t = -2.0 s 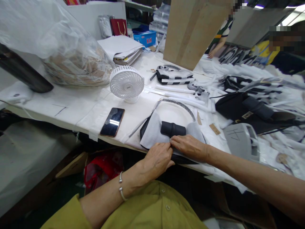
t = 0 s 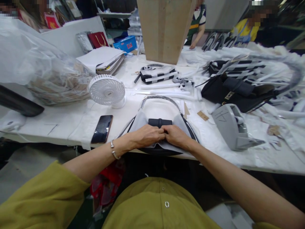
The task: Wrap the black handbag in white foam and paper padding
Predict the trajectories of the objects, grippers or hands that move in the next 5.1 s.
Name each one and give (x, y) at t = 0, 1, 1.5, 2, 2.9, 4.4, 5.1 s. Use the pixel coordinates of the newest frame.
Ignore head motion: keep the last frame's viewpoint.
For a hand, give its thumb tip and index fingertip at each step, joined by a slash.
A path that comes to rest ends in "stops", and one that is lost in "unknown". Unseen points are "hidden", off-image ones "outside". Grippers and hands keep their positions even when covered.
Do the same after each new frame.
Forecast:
left hand: (158, 138)/(160, 141) (155, 129)/(156, 131) (158, 147)/(161, 148) (157, 148)/(160, 150) (155, 147)/(159, 148) (156, 135)/(156, 138) (157, 133)/(157, 134)
right hand: (163, 135)/(162, 137) (160, 135)/(160, 137) (162, 127)/(162, 130) (162, 133)/(158, 136) (162, 128)/(161, 130) (163, 140)/(162, 139) (163, 139)/(163, 139)

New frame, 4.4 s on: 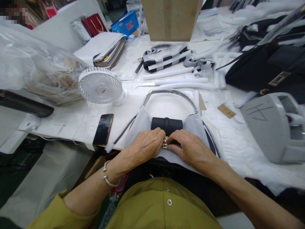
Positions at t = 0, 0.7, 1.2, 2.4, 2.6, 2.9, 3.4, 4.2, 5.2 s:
black handbag with gold clasp: (167, 134) (167, 134) (166, 135) (162, 134) (163, 136) (161, 136) (165, 134) stops
white padding sheet: (166, 144) (165, 144) (165, 145) (155, 144) (157, 144) (156, 143) (161, 140) stops
left hand: (160, 141)/(160, 143) (162, 138)/(162, 139) (161, 140)/(163, 143) (166, 135)/(159, 131) (140, 125)/(139, 127) (93, 145)/(102, 156) (100, 170)/(98, 177) (169, 164)/(167, 151) (167, 163)/(165, 150)

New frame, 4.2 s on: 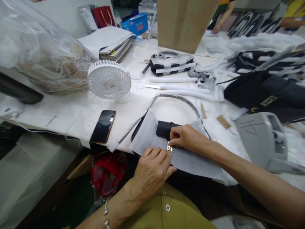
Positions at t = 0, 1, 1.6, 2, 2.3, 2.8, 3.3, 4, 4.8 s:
left hand: (174, 168)/(172, 155) (172, 167)/(171, 153) (172, 167)/(171, 153) (170, 163)/(167, 156) stops
right hand: (171, 143)/(174, 143) (173, 146)/(173, 150) (172, 143)/(174, 147) (173, 145)/(168, 146) (171, 144)/(171, 150) (176, 141)/(172, 143) (174, 144)/(171, 145) (174, 144)/(170, 149) (171, 142)/(173, 146)

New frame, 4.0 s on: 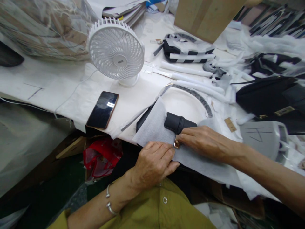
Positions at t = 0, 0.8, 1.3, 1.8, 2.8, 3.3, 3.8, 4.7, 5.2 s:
left hand: (179, 162)/(175, 152) (179, 162)/(175, 151) (180, 161)/(176, 150) (179, 161)/(175, 150) (180, 163)/(179, 145) (179, 160)/(177, 146) (180, 161)/(177, 149) (173, 151)/(176, 147) (181, 154)/(179, 154)
right hand: (184, 141)/(179, 146) (180, 138)/(181, 142) (183, 132)/(183, 134) (186, 141)/(179, 143) (181, 137)/(179, 140) (198, 164)/(200, 176) (193, 172)/(191, 178) (183, 142)/(176, 147) (183, 140)/(176, 144)

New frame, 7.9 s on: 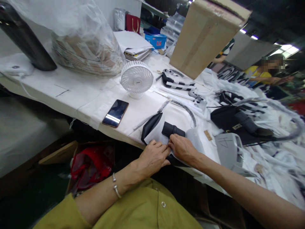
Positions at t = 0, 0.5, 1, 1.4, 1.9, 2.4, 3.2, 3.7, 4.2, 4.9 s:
black handbag with gold clasp: (172, 138) (174, 135) (174, 135) (175, 131) (174, 127) (173, 126) (173, 124) (172, 125) (172, 125) (175, 125)
white padding sheet: (166, 141) (172, 137) (170, 137) (174, 134) (172, 131) (170, 130) (169, 128) (167, 129) (169, 129) (172, 128)
left hand: (170, 163)/(171, 150) (177, 140)/(174, 132) (159, 132)/(161, 124) (165, 144)/(173, 129) (159, 131)/(168, 128) (155, 137)/(170, 135) (164, 145)/(170, 133) (160, 121)/(163, 113) (167, 135)/(171, 123) (167, 136)/(177, 132)
right hand: (170, 143)/(171, 144) (180, 143)/(179, 135) (177, 156)/(179, 139) (176, 150)/(177, 130) (183, 139)/(173, 132) (182, 142)/(172, 133) (166, 137)/(169, 123) (166, 137)/(169, 122) (165, 136)/(172, 120) (194, 161)/(198, 147)

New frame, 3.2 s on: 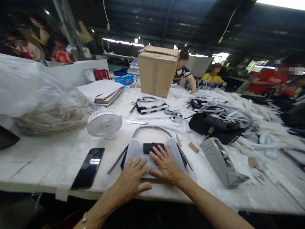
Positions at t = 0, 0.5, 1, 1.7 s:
left hand: (149, 186)/(153, 167) (142, 155)/(142, 145) (152, 169)/(153, 154) (152, 172)/(160, 162)
right hand: (151, 172)/(150, 154) (150, 173)/(150, 153) (151, 172)/(153, 149) (187, 192)/(183, 172)

